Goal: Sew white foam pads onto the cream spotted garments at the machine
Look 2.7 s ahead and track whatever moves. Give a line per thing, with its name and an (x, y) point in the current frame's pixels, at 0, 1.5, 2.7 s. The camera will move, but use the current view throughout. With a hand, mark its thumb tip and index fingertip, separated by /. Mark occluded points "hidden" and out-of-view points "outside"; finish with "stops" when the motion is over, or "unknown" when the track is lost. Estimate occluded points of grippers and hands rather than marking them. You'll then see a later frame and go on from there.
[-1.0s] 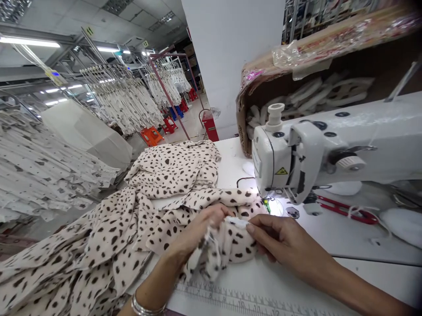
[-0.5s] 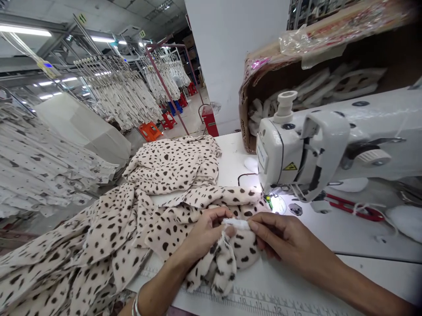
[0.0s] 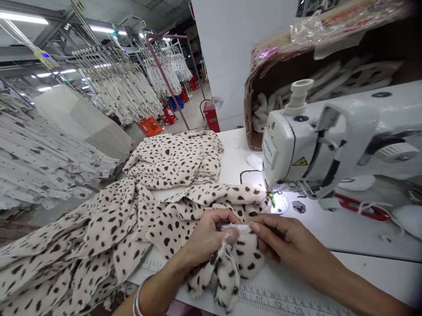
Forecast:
cream spotted garment: (201, 224) (229, 244) (222, 254)
round white pad with spotted backing: (237, 232) (279, 267) (270, 268)
red thread snips: (359, 206) (359, 206) (340, 296)
left hand: (244, 232)/(243, 235) (260, 281)/(266, 233) (294, 291)/(281, 255)

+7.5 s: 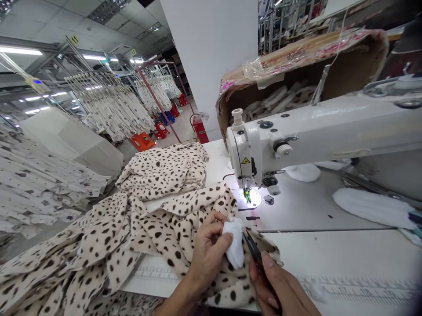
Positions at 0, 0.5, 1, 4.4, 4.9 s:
round white pad with spotted backing: (234, 242) (236, 243) (235, 246) (230, 250) (233, 251)
red thread snips: hidden hidden (280, 241) hidden (284, 255)
left hand: (231, 233)/(222, 248) (233, 235)/(226, 250) (237, 238)/(230, 244) (229, 234)/(238, 234) (233, 232)/(241, 232)

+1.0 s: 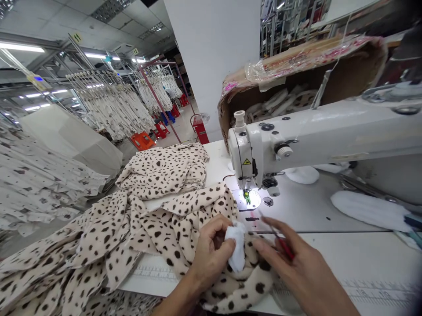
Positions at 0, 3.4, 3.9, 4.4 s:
cream spotted garment: (201, 235) (211, 234) (210, 236) (255, 245)
round white pad with spotted backing: (235, 247) (231, 250) (234, 252) (228, 242)
red thread snips: (280, 241) hidden (284, 256) (339, 239)
left hand: (237, 239)/(231, 245) (230, 234)/(238, 234) (234, 232)/(242, 233) (230, 224)/(238, 220)

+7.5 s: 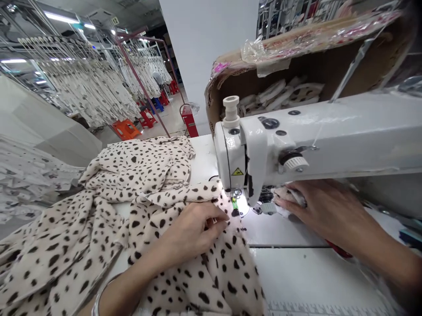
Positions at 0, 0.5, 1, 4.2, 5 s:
cream spotted garment: (191, 250) (187, 242) (187, 242) (198, 270) (197, 274)
round white pad with spotted backing: (287, 199) (242, 239) (248, 245) (211, 231) (211, 232)
left hand: (225, 222)/(232, 224) (245, 233)/(243, 225) (248, 237)/(245, 241) (218, 226)/(215, 228) (219, 226)/(213, 230)
right hand: (279, 195)/(290, 193) (254, 240)/(250, 227) (251, 241)/(249, 234) outside (267, 298)/(252, 286)

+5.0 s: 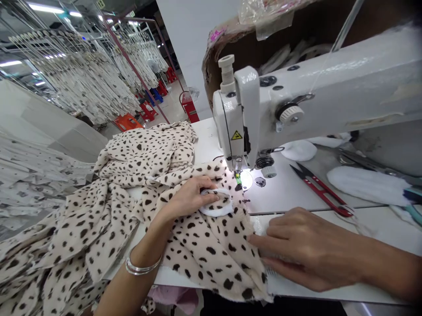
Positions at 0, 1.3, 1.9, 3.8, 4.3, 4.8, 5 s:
cream spotted garment: (204, 233) (201, 212) (200, 214) (204, 214) (198, 216) (196, 213) (193, 212)
round white pad with spotted backing: (216, 203) (230, 223) (230, 225) (222, 202) (242, 221) (239, 220) (237, 217)
left hand: (224, 196)/(218, 201) (232, 219)/(238, 215) (231, 220)/(237, 216) (229, 196)/(230, 200) (242, 212)/(241, 215) (240, 211)/(235, 213) (241, 209)/(235, 211)
right hand: (268, 250)/(255, 243) (257, 204)/(246, 189) (255, 213)/(247, 206) unknown

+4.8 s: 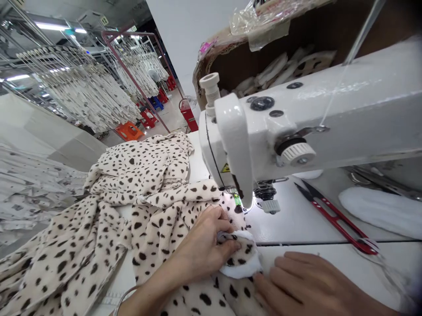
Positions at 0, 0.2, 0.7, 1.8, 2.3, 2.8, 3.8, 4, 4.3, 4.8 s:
cream spotted garment: (188, 246) (184, 246) (181, 247) (184, 241) (186, 239) (185, 242) (185, 235) stops
round white pad with spotted backing: (239, 255) (235, 254) (234, 256) (242, 252) (240, 249) (250, 253) (249, 261) (250, 259) (250, 260) (250, 264)
left hand: (240, 242)/(233, 245) (240, 242)/(234, 242) (236, 235)/(231, 247) (236, 271)/(242, 246) (237, 261)/(239, 243) (253, 265)/(253, 248) (252, 276)/(246, 254) stops
right hand: (270, 274)/(263, 285) (262, 262)/(246, 253) (261, 264)/(240, 260) (265, 286)/(249, 299) unknown

